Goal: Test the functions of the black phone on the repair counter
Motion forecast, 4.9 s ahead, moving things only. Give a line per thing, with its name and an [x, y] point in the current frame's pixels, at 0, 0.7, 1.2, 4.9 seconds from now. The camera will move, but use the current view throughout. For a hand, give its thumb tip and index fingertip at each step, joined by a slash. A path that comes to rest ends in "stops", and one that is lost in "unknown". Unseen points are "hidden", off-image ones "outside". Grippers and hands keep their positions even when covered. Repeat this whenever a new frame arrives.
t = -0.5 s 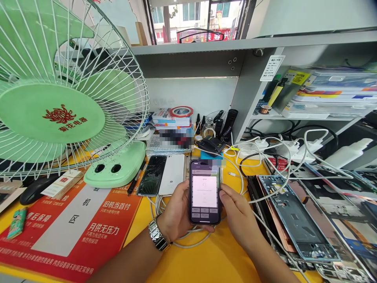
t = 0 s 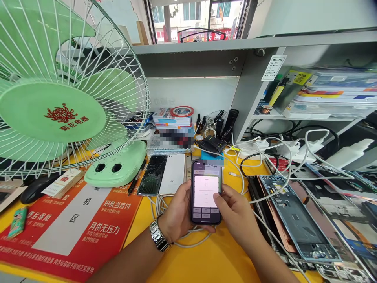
black smartphone: [206, 193] [206, 193] [206, 193] [212, 184]
left hand: [193, 180]/[214, 185] [194, 180]/[214, 184] [194, 180]/[213, 181] [200, 175]/[216, 179]
right hand: [212, 193]/[207, 191] [218, 189]/[208, 192] [209, 196]/[205, 190] [233, 185]/[216, 179]

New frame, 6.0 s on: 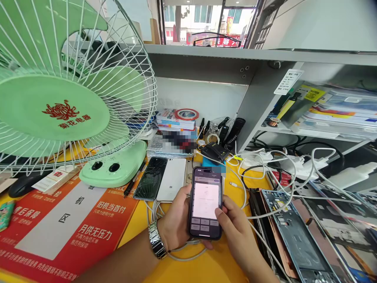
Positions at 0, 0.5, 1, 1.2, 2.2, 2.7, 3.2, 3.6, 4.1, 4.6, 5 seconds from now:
left hand: [193, 183]/[222, 200] [194, 184]/[222, 197] [195, 186]/[220, 199] [196, 186]/[220, 200] [197, 188]/[213, 191] [196, 188]/[214, 190] [198, 189]/[214, 189] [198, 189]/[215, 191] [198, 189]/[216, 192] [205, 214]/[208, 188] [197, 192]/[214, 194]
right hand: [215, 207]/[209, 203] [216, 206]/[210, 205] [215, 205]/[211, 205] [217, 204]/[211, 207] [217, 204]/[209, 198] [222, 201]/[212, 197] [223, 201]/[212, 198] [217, 202]/[210, 198] [222, 200]/[212, 202] stops

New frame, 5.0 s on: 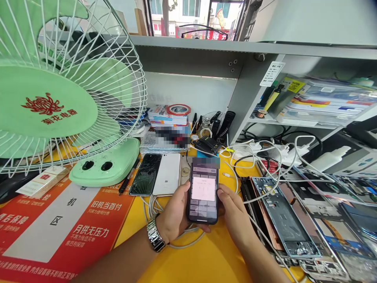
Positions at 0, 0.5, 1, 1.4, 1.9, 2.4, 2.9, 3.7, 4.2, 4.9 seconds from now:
left hand: [192, 183]/[209, 184] [193, 182]/[209, 184] [190, 177]/[214, 187] [188, 177]/[214, 189] [188, 179]/[214, 188] [188, 180]/[214, 188] [188, 178]/[213, 187] [193, 178]/[208, 183] [189, 175]/[196, 178] [190, 176]/[188, 178]
right hand: [217, 189]/[208, 190] [217, 188]/[207, 187] [214, 191]/[204, 193] [212, 191]/[204, 197] [212, 190]/[203, 194] [213, 191]/[205, 197] [213, 192]/[204, 195] [221, 188]/[213, 186] [218, 188]/[209, 187] [219, 189]/[212, 186]

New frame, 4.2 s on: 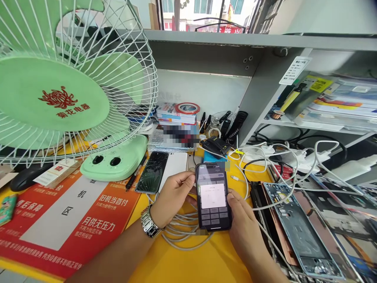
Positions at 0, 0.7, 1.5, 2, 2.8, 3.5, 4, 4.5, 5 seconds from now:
black smartphone: [213, 196] [213, 194] [210, 194] [216, 191] [216, 191] [212, 186] stops
left hand: [197, 176]/[204, 180] [199, 177]/[196, 179] [196, 175]/[194, 179] [198, 186]/[208, 172] [200, 180]/[209, 170] [202, 181]/[207, 177] stops

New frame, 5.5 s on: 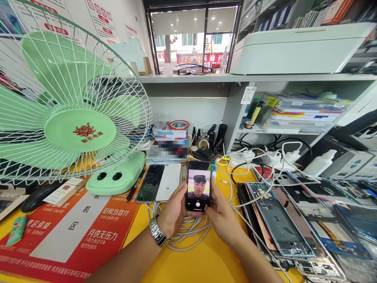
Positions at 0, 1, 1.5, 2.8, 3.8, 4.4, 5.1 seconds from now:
left hand: [189, 183]/[197, 180] [188, 183]/[196, 178] [187, 183]/[197, 179] [192, 206]/[196, 180] stops

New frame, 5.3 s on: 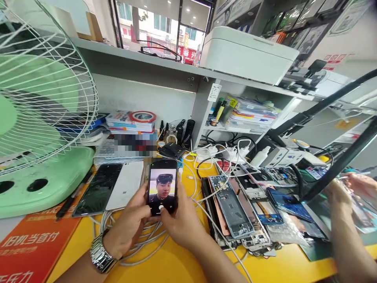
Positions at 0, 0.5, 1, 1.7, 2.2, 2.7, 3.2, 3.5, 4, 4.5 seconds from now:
left hand: [155, 212]/[160, 179] [153, 214]/[159, 177] [150, 218]/[160, 178] [147, 215]/[157, 176] [148, 215]/[159, 178] [151, 214]/[161, 179] [153, 212]/[162, 179] [157, 211]/[163, 179] [152, 209]/[162, 178] [153, 214]/[161, 180]
right hand: [164, 211]/[170, 176] [164, 210]/[167, 179] [168, 213]/[167, 178] [171, 215]/[167, 176] [169, 213]/[168, 176] [167, 214]/[167, 178] [167, 210]/[170, 178] [169, 208]/[172, 180] [172, 212]/[176, 185] [171, 200]/[173, 182]

